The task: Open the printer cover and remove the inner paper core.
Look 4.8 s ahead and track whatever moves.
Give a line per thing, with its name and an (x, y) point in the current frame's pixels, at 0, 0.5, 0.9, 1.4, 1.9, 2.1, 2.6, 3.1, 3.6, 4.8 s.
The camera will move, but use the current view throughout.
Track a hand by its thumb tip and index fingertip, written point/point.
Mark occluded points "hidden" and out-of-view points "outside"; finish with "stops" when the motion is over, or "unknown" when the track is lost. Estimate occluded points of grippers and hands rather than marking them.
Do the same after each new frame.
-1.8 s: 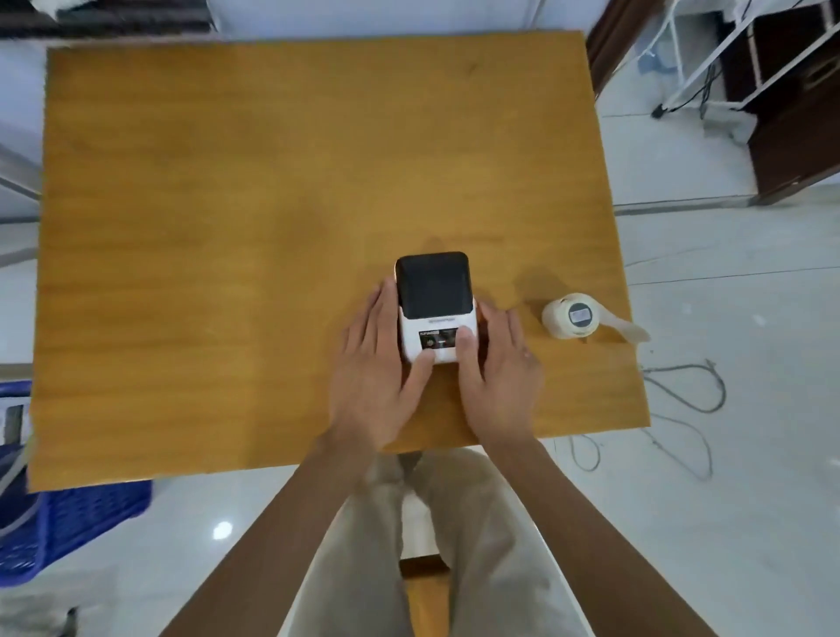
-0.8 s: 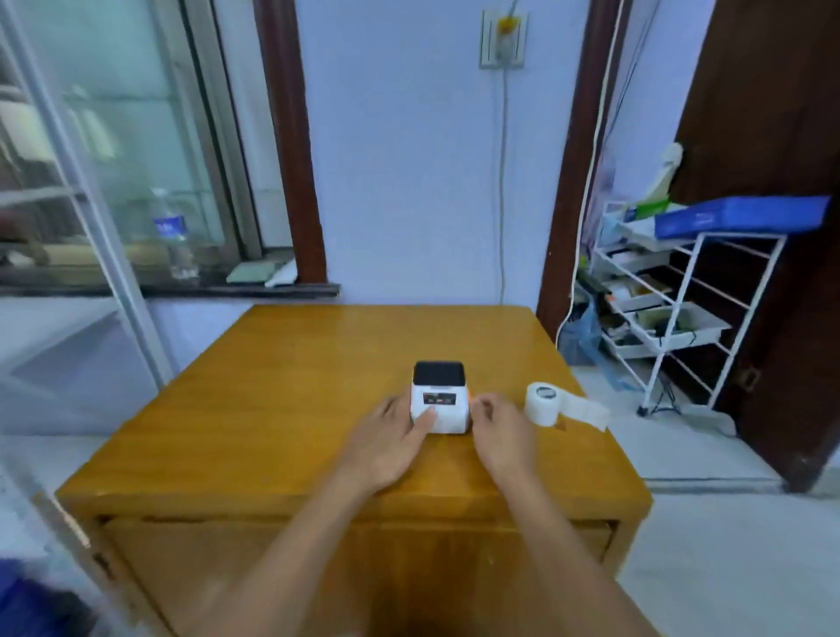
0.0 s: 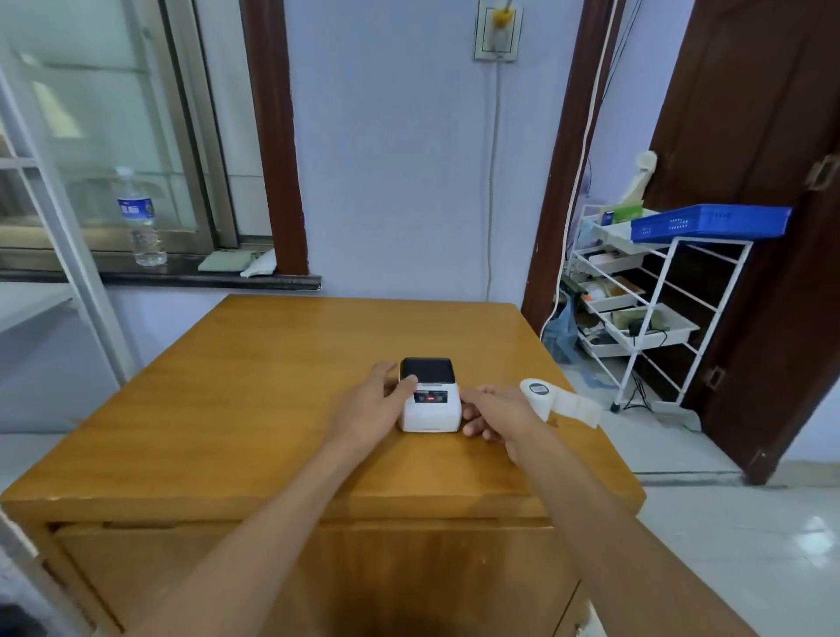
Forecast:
small white paper core: hidden hidden hidden hidden (428, 377) (428, 377) (428, 377) (428, 377) (428, 377) (425, 359)
left hand: (412, 373)/(397, 361) (420, 391)/(386, 358) (421, 391)/(391, 361) (423, 390)/(396, 366) (424, 390)/(399, 362) (423, 390)/(397, 367) (419, 390)/(396, 371) (417, 386)/(401, 368) (413, 386)/(417, 372) (414, 384)/(414, 372)
right hand: (465, 393)/(463, 405) (465, 395)/(463, 404) (465, 393)/(464, 403) (450, 370)/(457, 404) (448, 341)/(452, 414) (447, 330)/(449, 409) (449, 326)/(456, 419) (454, 336)/(454, 411) (444, 363)/(456, 358) (435, 362)/(437, 362)

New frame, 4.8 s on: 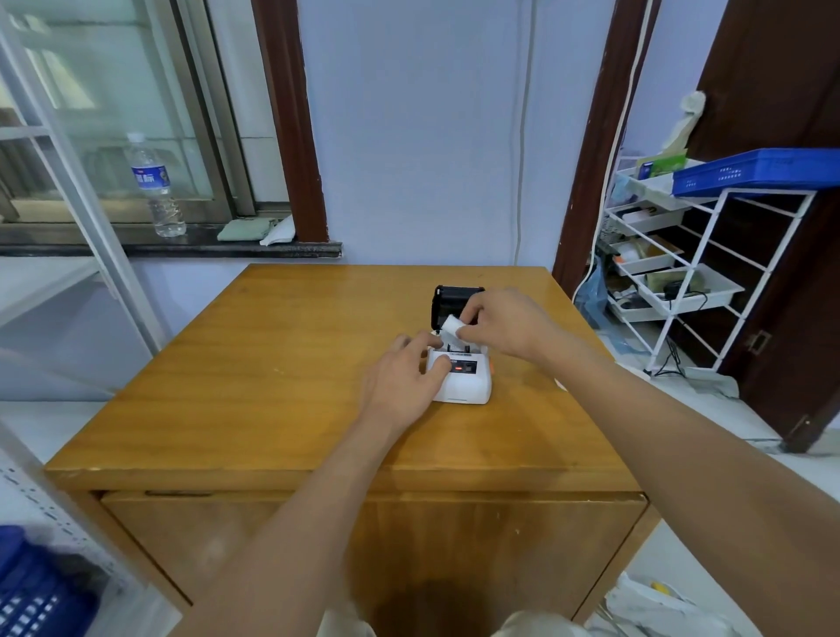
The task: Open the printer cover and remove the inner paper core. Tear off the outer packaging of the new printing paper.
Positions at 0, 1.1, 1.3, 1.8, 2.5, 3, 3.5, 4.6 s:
small white paper core: (454, 328) (493, 344) stops
white roll of printing paper: (577, 368) (577, 368) (577, 368) (577, 368) (577, 368) (569, 369) (481, 350) (418, 345)
left hand: (444, 354)/(442, 342) (421, 346)/(414, 356) (393, 342)/(392, 338) (401, 348)/(399, 342) (390, 337)/(402, 343) (404, 350)/(409, 357) (414, 333)/(419, 359) (426, 337)/(427, 336)
right hand: (465, 331)/(467, 331) (492, 348)/(496, 352) (496, 346)/(502, 351) (503, 347)/(524, 333) (566, 351)/(582, 322) (557, 378)/(578, 367) (473, 364)/(484, 346) (491, 357)/(494, 364)

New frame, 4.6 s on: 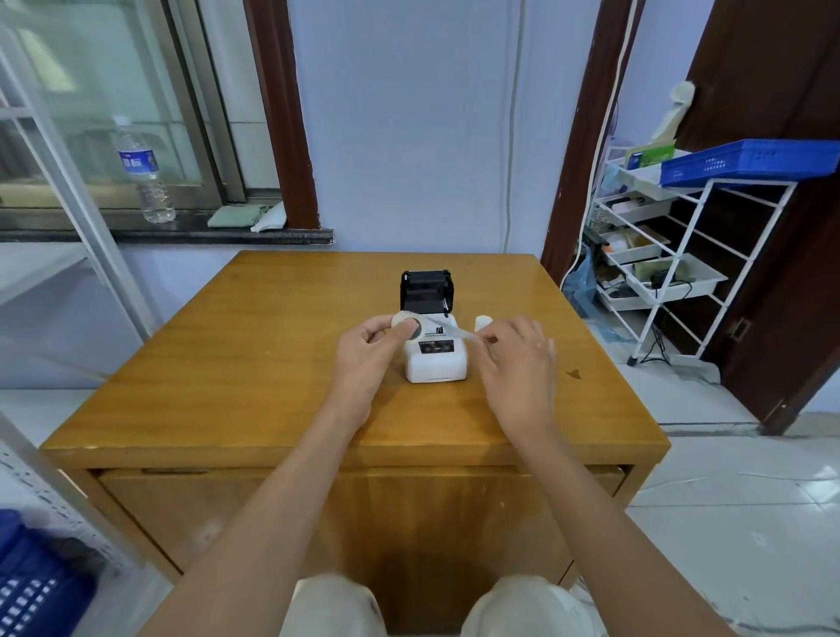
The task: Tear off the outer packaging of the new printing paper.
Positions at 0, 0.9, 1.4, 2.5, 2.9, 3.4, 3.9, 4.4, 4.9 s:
white roll of printing paper: (408, 327) (418, 317) (438, 339) (438, 392) (472, 420) (468, 377) (448, 368) (434, 366) (430, 360)
left hand: (415, 319)/(416, 318) (413, 319)/(420, 319) (429, 338)/(437, 338) (453, 388)/(444, 372) (487, 428)/(473, 367) (479, 370)/(475, 366) (458, 348)/(448, 350) (430, 349)/(431, 360) (418, 336)/(424, 350)
right hand: (479, 338)/(481, 345) (432, 360)/(431, 353) (467, 340)/(462, 292) (426, 396)/(442, 368) (463, 439)/(451, 401) (441, 418)/(470, 353) (425, 400)/(466, 326) (438, 393)/(445, 342) (418, 384)/(426, 341)

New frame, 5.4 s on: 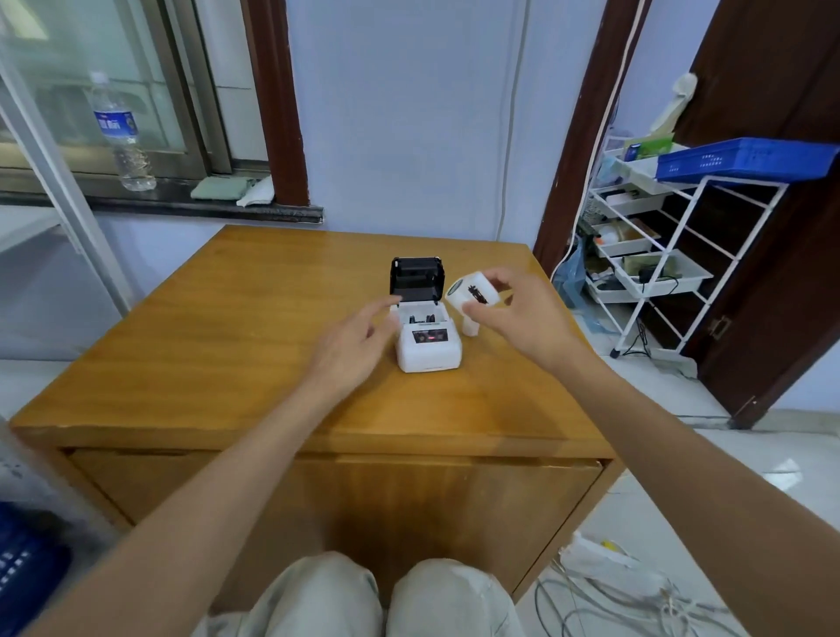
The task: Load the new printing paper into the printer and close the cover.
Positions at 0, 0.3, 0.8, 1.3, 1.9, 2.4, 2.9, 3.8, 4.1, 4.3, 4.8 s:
white roll of printing paper: (472, 294) (443, 291) (425, 300) (423, 311) (422, 308) (419, 313) (420, 316) (422, 314) (422, 314) (422, 314) hidden
left hand: (396, 309)/(404, 299) (413, 313)/(417, 318) (406, 317)/(406, 323) (413, 318)/(397, 293) (414, 321)/(395, 291) (412, 318)/(389, 298) (409, 315)/(393, 301) (421, 326)/(398, 330) (423, 324)/(392, 320) (421, 324)/(393, 316) (407, 323)/(387, 311)
right hand: (469, 307)/(469, 287) (445, 301)/(452, 303) (425, 310)/(422, 306) (425, 317)/(423, 301) (418, 313)/(418, 294) (439, 297)/(431, 305) (456, 337)/(431, 313) (436, 265)/(430, 250) (443, 266)/(433, 273) (442, 278)/(428, 283) (438, 310)/(420, 296)

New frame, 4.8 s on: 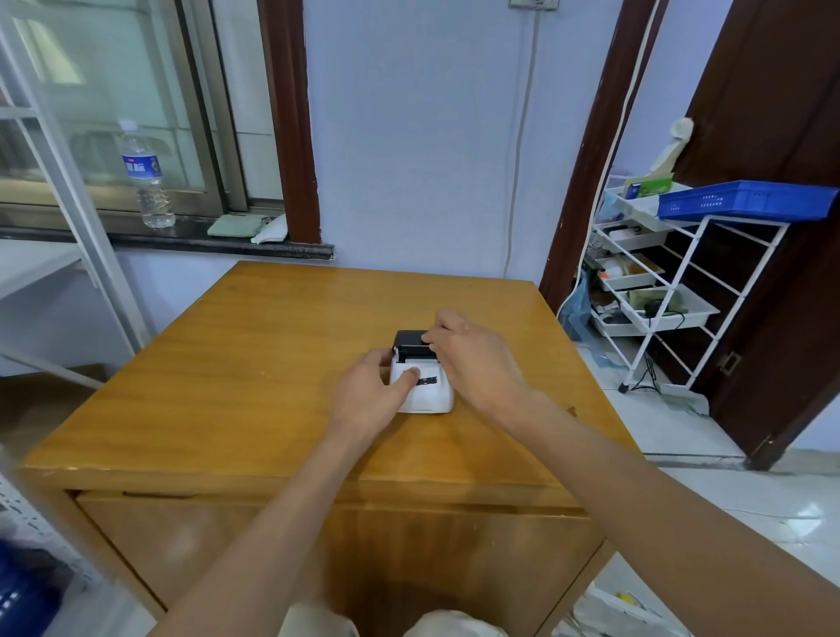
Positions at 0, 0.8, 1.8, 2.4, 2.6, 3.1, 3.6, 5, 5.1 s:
left hand: (416, 366)/(397, 352) (427, 359)/(395, 344) (449, 405)/(396, 342) (457, 413)/(403, 337) (430, 397)/(405, 336) (416, 380)/(395, 328) (415, 371)/(401, 335) (412, 375)/(404, 356) (413, 375)/(404, 356)
right hand: (447, 352)/(430, 337) (428, 352)/(431, 333) (429, 359)/(433, 350) (457, 333)/(460, 318) (449, 380)/(453, 360) (448, 369)/(455, 356) (438, 373)/(452, 365) (442, 373)/(439, 364) (442, 373)/(439, 364)

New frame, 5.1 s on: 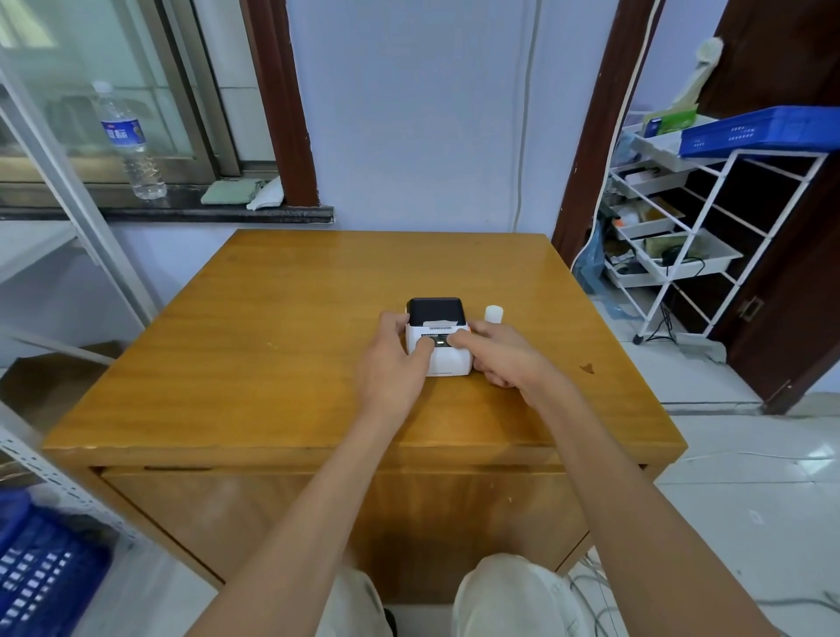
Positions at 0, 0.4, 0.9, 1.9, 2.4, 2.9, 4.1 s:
right hand: (452, 336)/(449, 327) (454, 333)/(449, 329) (454, 333)/(449, 329) (456, 333)/(451, 329) (458, 336)/(453, 340) (460, 336)/(455, 333) (477, 330)/(482, 318)

